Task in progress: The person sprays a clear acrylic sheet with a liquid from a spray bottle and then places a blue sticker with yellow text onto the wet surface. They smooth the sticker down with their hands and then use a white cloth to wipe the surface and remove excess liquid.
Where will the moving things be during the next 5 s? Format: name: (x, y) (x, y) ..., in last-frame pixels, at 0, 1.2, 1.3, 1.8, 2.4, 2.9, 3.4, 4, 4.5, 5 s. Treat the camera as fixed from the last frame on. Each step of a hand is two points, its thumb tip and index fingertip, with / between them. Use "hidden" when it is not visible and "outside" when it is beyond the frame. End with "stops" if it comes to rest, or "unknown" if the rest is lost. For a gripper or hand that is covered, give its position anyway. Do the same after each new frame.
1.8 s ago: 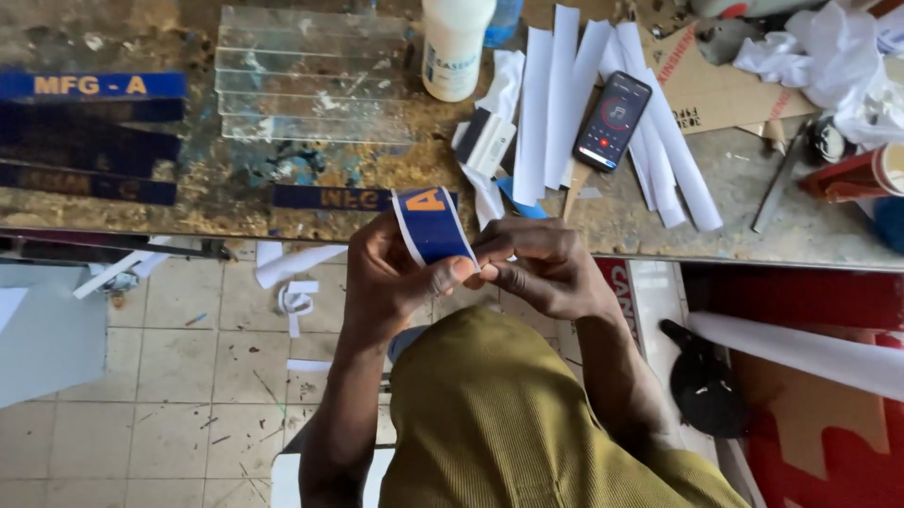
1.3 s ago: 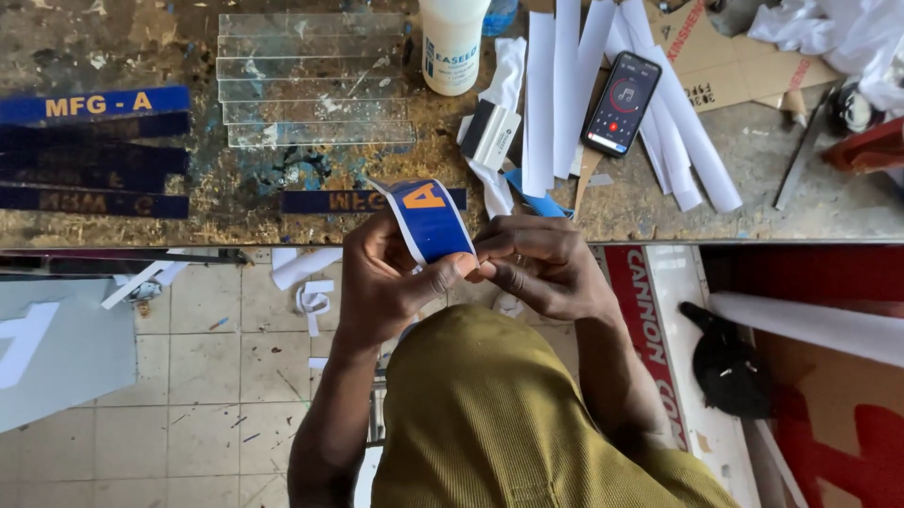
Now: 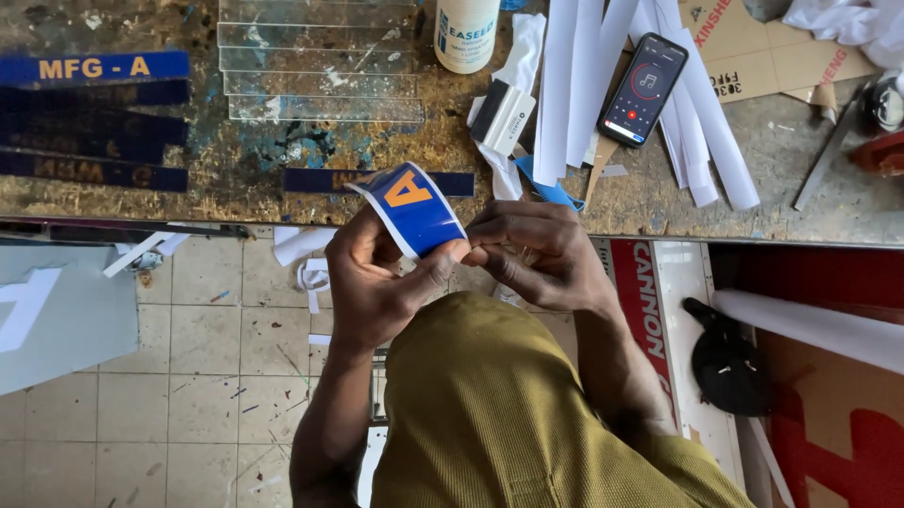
blue sticker with yellow text NRW - A: (414, 209) (428, 205) (433, 208) (446, 213) (438, 193) (456, 199) (473, 156) (461, 189) (453, 146) (435, 63)
white backing paper strip: hidden hidden hidden (448, 224) (397, 189) (464, 205) (483, 153) (471, 218) (559, 146) (621, 86)
left hand: (451, 250)/(431, 225) (465, 241)/(443, 222) (448, 230)/(420, 221) (450, 253)/(437, 233) (436, 300)/(353, 206) (457, 244)/(458, 221) (420, 223)/(435, 212) (410, 191)/(428, 196) (377, 132)/(391, 130) (328, 54)/(334, 50)
right hand: (474, 247)/(462, 252) (470, 249)/(469, 262) (475, 247)/(469, 261) (442, 235)/(443, 249) (476, 216)/(470, 224) (456, 213)/(460, 230) (444, 220)/(444, 239) (476, 223)/(483, 235) (630, 154)/(611, 137) (714, 121)/(708, 102)

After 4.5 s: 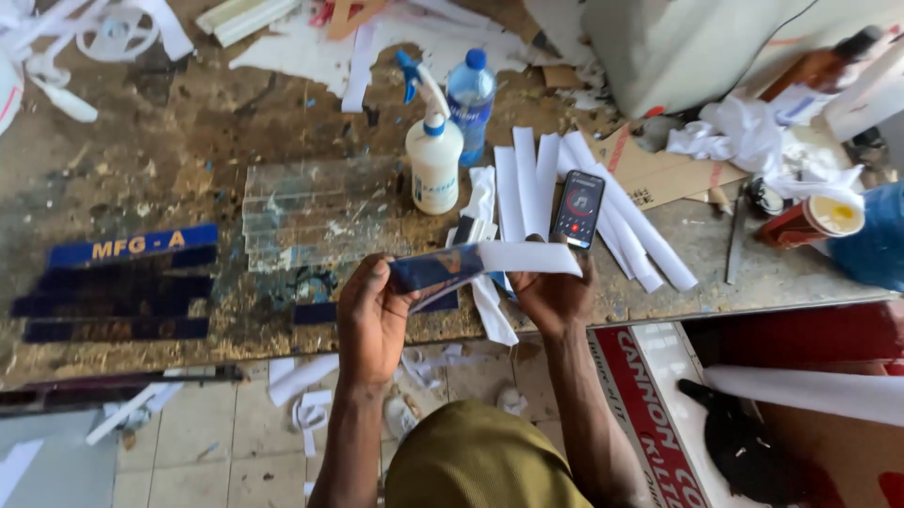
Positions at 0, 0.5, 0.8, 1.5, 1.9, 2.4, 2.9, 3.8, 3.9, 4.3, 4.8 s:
blue sticker with yellow text NRW - A: (441, 268) (420, 212) (425, 193) (294, 169) (317, 179) (339, 154) (354, 124) (378, 79) (376, 70) (393, 70) (375, 53)
white backing paper strip: (523, 258) (562, 208) (600, 202) (584, 221) (540, 239) stops
white spray bottle with blue nozzle: (434, 159) (434, 159) (434, 159) (434, 159) (434, 159) (438, 159) (455, 173) (417, 207) (421, 221) (418, 238) (410, 246)
left hand: (382, 266)/(393, 263) (342, 216)/(347, 213) (325, 192)/(332, 185) (260, 168)/(265, 155) (289, 167)/(300, 161) (315, 143)/(327, 135) (329, 109)/(344, 96) (353, 52)/(361, 61) (346, 52)/(350, 49) (330, 37)/(346, 35) (308, 17)/(331, 19)
right hand: (578, 258)/(560, 247) (635, 226)/(626, 213) (682, 229)/(680, 228) (601, 216)/(601, 216) (485, 207)/(478, 207) (408, 113)/(418, 69) (446, 153)/(445, 114) (464, 155)/(431, 158) (464, 158)/(436, 186) (478, 167)/(444, 180) (472, 168)/(445, 184)

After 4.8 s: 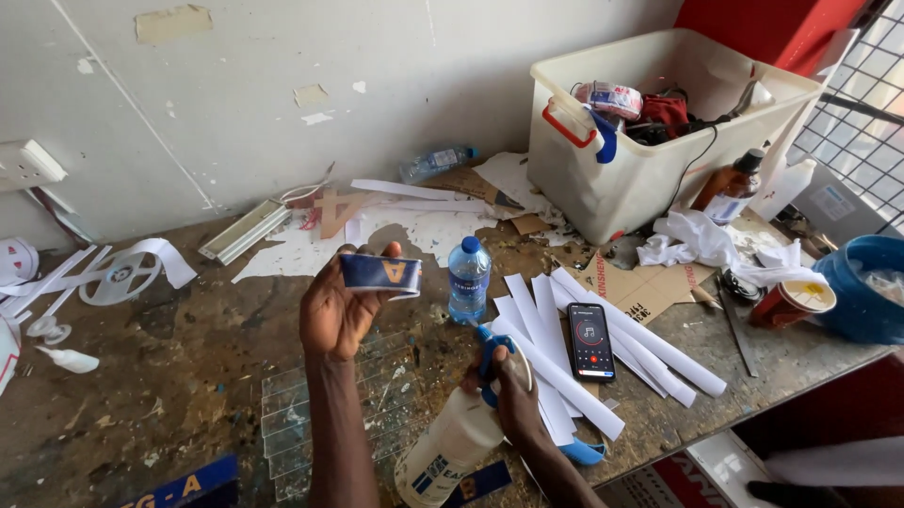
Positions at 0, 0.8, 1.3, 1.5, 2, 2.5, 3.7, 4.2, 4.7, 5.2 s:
blue sticker with yellow text NRW - A: (395, 275) (396, 247) (391, 236) (389, 235) (389, 254) (413, 261) (276, 457) (264, 487) outside (258, 469)
white spray bottle with blue nozzle: (458, 440) (459, 442) (457, 451) (452, 452) (470, 424) (470, 412) outside outside outside outside
left hand: (335, 262)/(355, 259) (335, 233)/(356, 225) (329, 225)/(349, 211) (327, 221)/(347, 205) (338, 234)/(357, 225) (374, 229)/(382, 230) (199, 473)/(217, 454) (172, 496)/(196, 478) outside (166, 473)/(194, 459)
right hand: (500, 348)/(473, 364) (498, 354)/(475, 374) (498, 351)/(472, 370) (493, 356)/(454, 369) (520, 364)/(480, 387) (498, 355)/(467, 373) (459, 479)/(445, 448) (430, 466)/outside outside (427, 447)/(440, 457)

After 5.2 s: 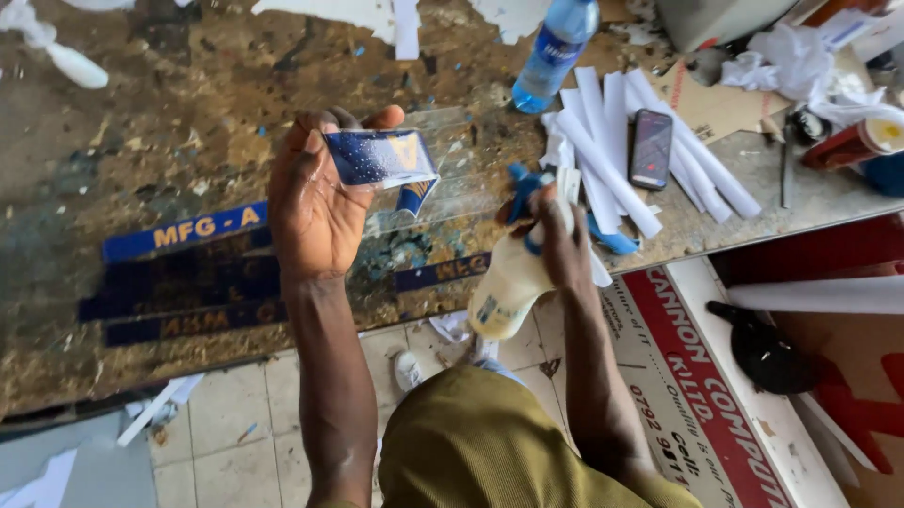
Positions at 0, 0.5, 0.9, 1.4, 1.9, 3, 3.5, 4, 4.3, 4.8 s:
blue sticker with yellow text NRW - A: (400, 158) (478, 106) (477, 107) (415, 145) (309, 180) (397, 129) (412, 145) (393, 183) (402, 201) (406, 195)
white spray bottle with blue nozzle: (514, 279) (536, 130) stops
left hand: (310, 138)/(331, 134) (408, 87)/(419, 87) (414, 93)/(426, 90) (343, 133)/(358, 124) (229, 159)/(248, 162) (322, 103)/(335, 106) (348, 98)/(366, 98) (283, 170)/(296, 173) (298, 209)/(311, 203) (334, 231)/(312, 201)
right hand: (537, 187)/(534, 207) (583, 41)/(558, 26) (597, 113)/(626, 69) (448, 231)/(470, 192) (323, 267)/(344, 226) (488, 214)/(510, 185) (426, 203)/(438, 183) (488, 207)/(487, 199) (494, 208)/(491, 203) (495, 215)/(493, 220)

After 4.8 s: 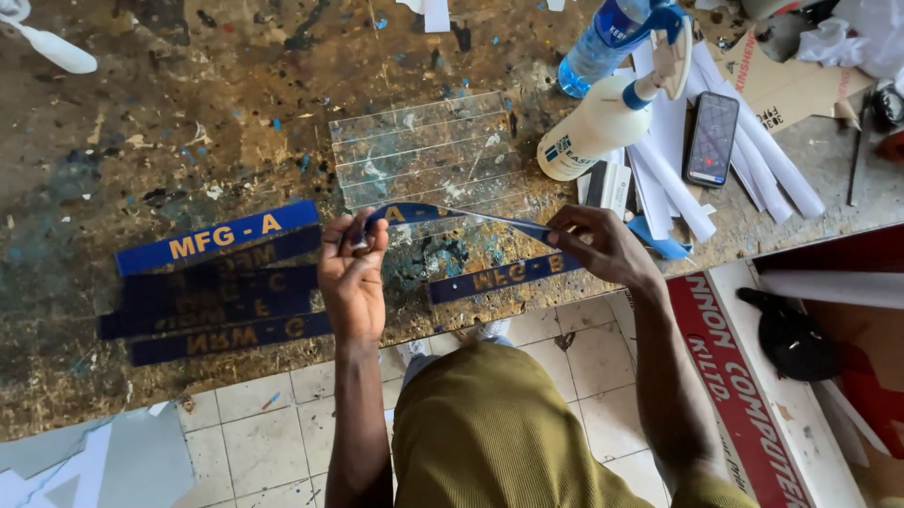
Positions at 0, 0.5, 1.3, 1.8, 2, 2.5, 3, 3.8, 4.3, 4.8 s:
left hand: (374, 254)/(348, 220) (371, 236)/(370, 228) (363, 235)/(359, 232) (364, 236)/(357, 233) (362, 236)/(357, 232) (360, 238)/(351, 231) (362, 249)/(354, 241) (359, 246)/(352, 242) (370, 249)/(363, 248) (374, 246)/(375, 244)
right hand: (552, 238)/(548, 242) (545, 206)/(541, 213) (526, 198)/(526, 200) (526, 202)/(537, 188) (526, 202)/(541, 188) (526, 202)/(542, 191) (529, 202)/(533, 201) (536, 200)/(537, 203) (551, 192)/(548, 201) (539, 200)/(538, 203)

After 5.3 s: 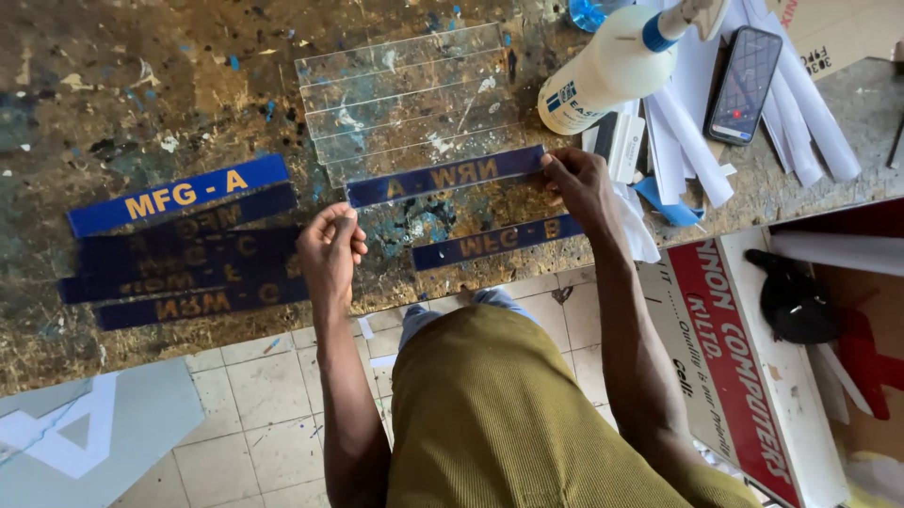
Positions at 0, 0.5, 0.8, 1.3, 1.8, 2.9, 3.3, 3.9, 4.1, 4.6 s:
blue sticker with yellow text NRW - A: (445, 176) (444, 195) stops
left hand: (353, 214)/(352, 210) (354, 236)/(352, 234) (354, 234)/(352, 237) (357, 233)/(352, 236) (356, 226)/(350, 230) (352, 234)/(346, 237) stops
right hand: (543, 155)/(540, 162) (535, 175)/(534, 176) (537, 179)/(540, 175) (575, 188)/(582, 196) (550, 175)/(555, 157) (541, 176)/(547, 175) stops

